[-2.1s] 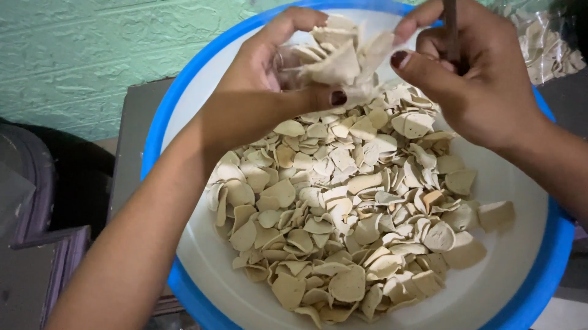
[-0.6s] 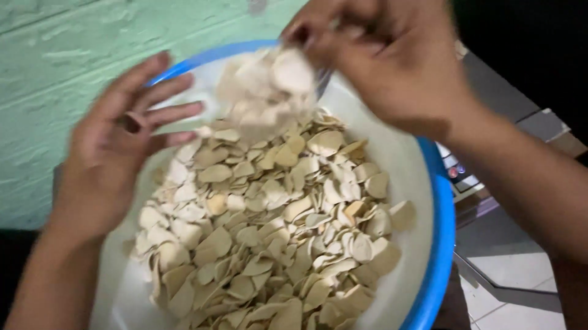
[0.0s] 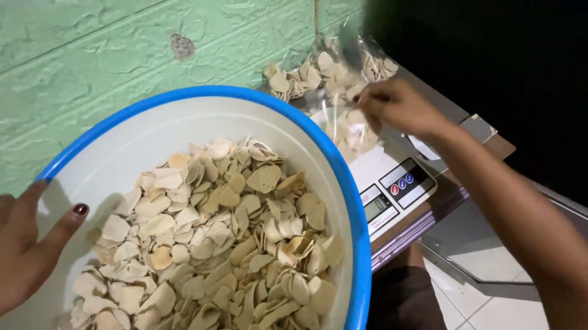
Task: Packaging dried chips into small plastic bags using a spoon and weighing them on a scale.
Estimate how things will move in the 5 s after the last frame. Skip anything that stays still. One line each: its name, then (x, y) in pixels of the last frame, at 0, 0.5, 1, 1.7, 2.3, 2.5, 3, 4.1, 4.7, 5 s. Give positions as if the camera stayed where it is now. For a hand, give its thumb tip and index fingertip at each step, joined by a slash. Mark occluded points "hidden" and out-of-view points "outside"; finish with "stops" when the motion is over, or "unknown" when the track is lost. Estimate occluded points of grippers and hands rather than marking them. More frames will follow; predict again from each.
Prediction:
metal spoon: (360, 72) (347, 81) (364, 74) (365, 64) (257, 113) (155, 94) (207, 134) (195, 228) (208, 241) (218, 250)
small clear plastic bag filled with chips: (342, 126) (343, 134) (343, 134) (348, 124) (217, 123) (120, 183) (43, 184) (54, 185) (70, 188) (74, 189)
left hand: (78, 208)/(37, 178) (88, 224)/(52, 182) (91, 224)/(57, 181) (104, 223)/(76, 184) (145, 234)/(119, 150) (146, 237)/(138, 164) (66, 209)/(45, 163) (88, 205)/(50, 171) (95, 209)/(66, 174) (98, 208)/(68, 172)
right hand: (365, 104)/(360, 115) (349, 97)/(349, 100) (365, 88)/(362, 94) (362, 98)/(358, 102) (248, 50)/(246, 44) (149, 118)/(157, 137) (231, 126)/(229, 130) (214, 209)/(218, 217) (218, 218)/(221, 225) (227, 230)/(239, 235)

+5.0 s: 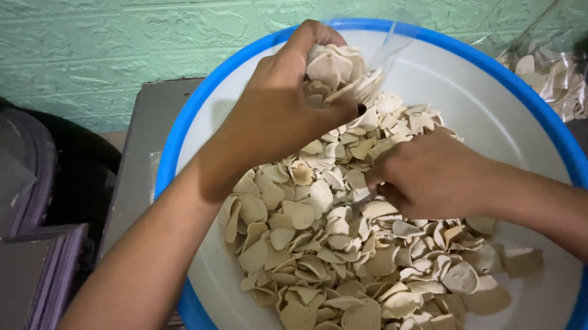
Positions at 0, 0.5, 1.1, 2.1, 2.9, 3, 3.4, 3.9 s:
metal spoon: (364, 199) (382, 181) (413, 159) hidden hidden hidden hidden hidden
small clear plastic bag filled with chips: (342, 73) (335, 79) (329, 92) (349, 86) (585, 71) outside (541, 167) (532, 165)
left hand: (354, 103)/(343, 54) (338, 115)/(333, 60) (326, 124)/(328, 72) (350, 131)/(350, 78) (312, 105)/(283, 50) (301, 111)/(270, 59) (288, 113)/(251, 62) (288, 116)/(257, 70)
right hand: (386, 186)/(393, 196) (394, 178)/(388, 188) (438, 152)/(430, 156) (493, 5)/(495, 40) unknown

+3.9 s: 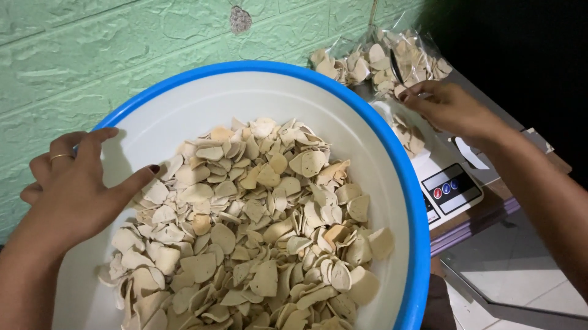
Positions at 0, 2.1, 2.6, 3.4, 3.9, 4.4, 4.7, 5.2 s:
metal spoon: hidden hidden (177, 84) (242, 181) (244, 215) (257, 208) (252, 195) (253, 140)
small clear plastic bag filled with chips: (404, 131) hidden (121, 142) (91, 146) (98, 146) (104, 148) (111, 152) (176, 185)
left hand: (154, 170)/(117, 136) (150, 145)/(112, 101) (157, 171)/(128, 118) (142, 163)/(95, 113) (148, 168)/(103, 115) (147, 171)/(102, 114) (144, 178)/(113, 115) (169, 237)/(174, 151)

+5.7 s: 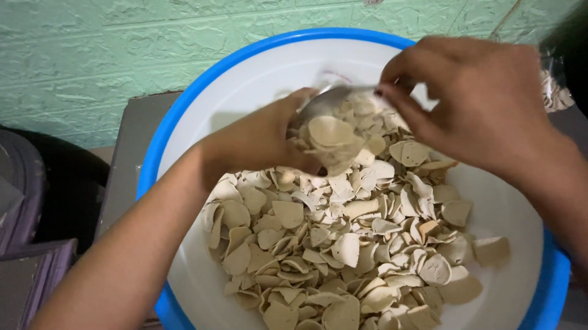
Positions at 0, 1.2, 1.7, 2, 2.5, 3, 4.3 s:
metal spoon: (360, 90) hidden (550, 107) (543, 108) (580, 102) (547, 116) (488, 62)
small clear plastic bag filled with chips: (328, 138) (563, 25) (523, 151) (517, 154) (520, 155) (521, 157) (471, 84)
left hand: (327, 179)/(351, 105) (296, 122)/(264, 69) (280, 135)/(266, 88) (281, 136)/(266, 91) (278, 136)/(266, 91) (281, 137)/(267, 93) (279, 143)/(269, 96)
right hand: (383, 84)/(390, 81) outside (538, 130)/(524, 139) (543, 127)/(522, 135) (575, 119)/(552, 126) (543, 130)/(525, 142) (484, 70)/(484, 83)

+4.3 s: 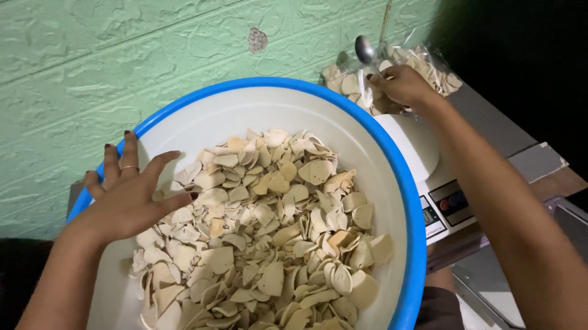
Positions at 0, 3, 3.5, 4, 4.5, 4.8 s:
metal spoon: (375, 68) (286, 142) (204, 107) (232, 73) (203, 98) (202, 111)
small clear plastic bag, mostly empty: hidden (73, 243) (226, 165) (199, 143) (196, 161) (206, 169)
left hand: (190, 195)/(178, 154) (52, 270)/(47, 255) (206, 123)/(209, 119) (191, 149)/(182, 112) (211, 165)/(199, 123) (219, 176)/(210, 133)
right hand: (373, 76)/(380, 86) (308, 161)/(305, 167) (211, 150)/(218, 138) (228, 129)/(241, 100) (214, 149)/(227, 125) (225, 161)/(227, 136)

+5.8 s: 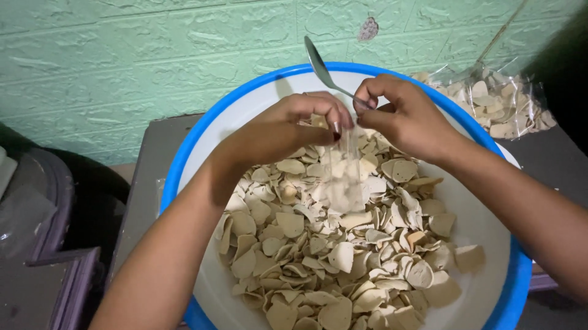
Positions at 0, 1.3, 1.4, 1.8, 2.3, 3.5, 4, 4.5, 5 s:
metal spoon: (340, 90) (334, 110) (334, 105) (340, 84) (356, 145) (326, 206) (351, 171) (363, 152) (360, 156)
small clear plastic bag, mostly empty: (344, 167) (329, 133) (329, 127) (323, 134) (314, 158) (287, 174) (271, 178) (288, 190) (301, 200)
left hand: (341, 137)/(345, 143) (354, 156)/(350, 150) (351, 141)/(353, 144) (342, 148)/(343, 124) (311, 176)/(306, 148) (294, 167)/(300, 149) (274, 163)/(288, 144) (280, 185)/(307, 162) (284, 191)/(316, 161)
right hand: (359, 114)/(362, 115) (348, 123)/(339, 120) (350, 122)/(338, 117) (359, 94)/(355, 98) (376, 132)/(377, 135) (339, 204)/(348, 202) (358, 155)/(370, 165) (372, 146)/(386, 148) (370, 149)/(382, 150)

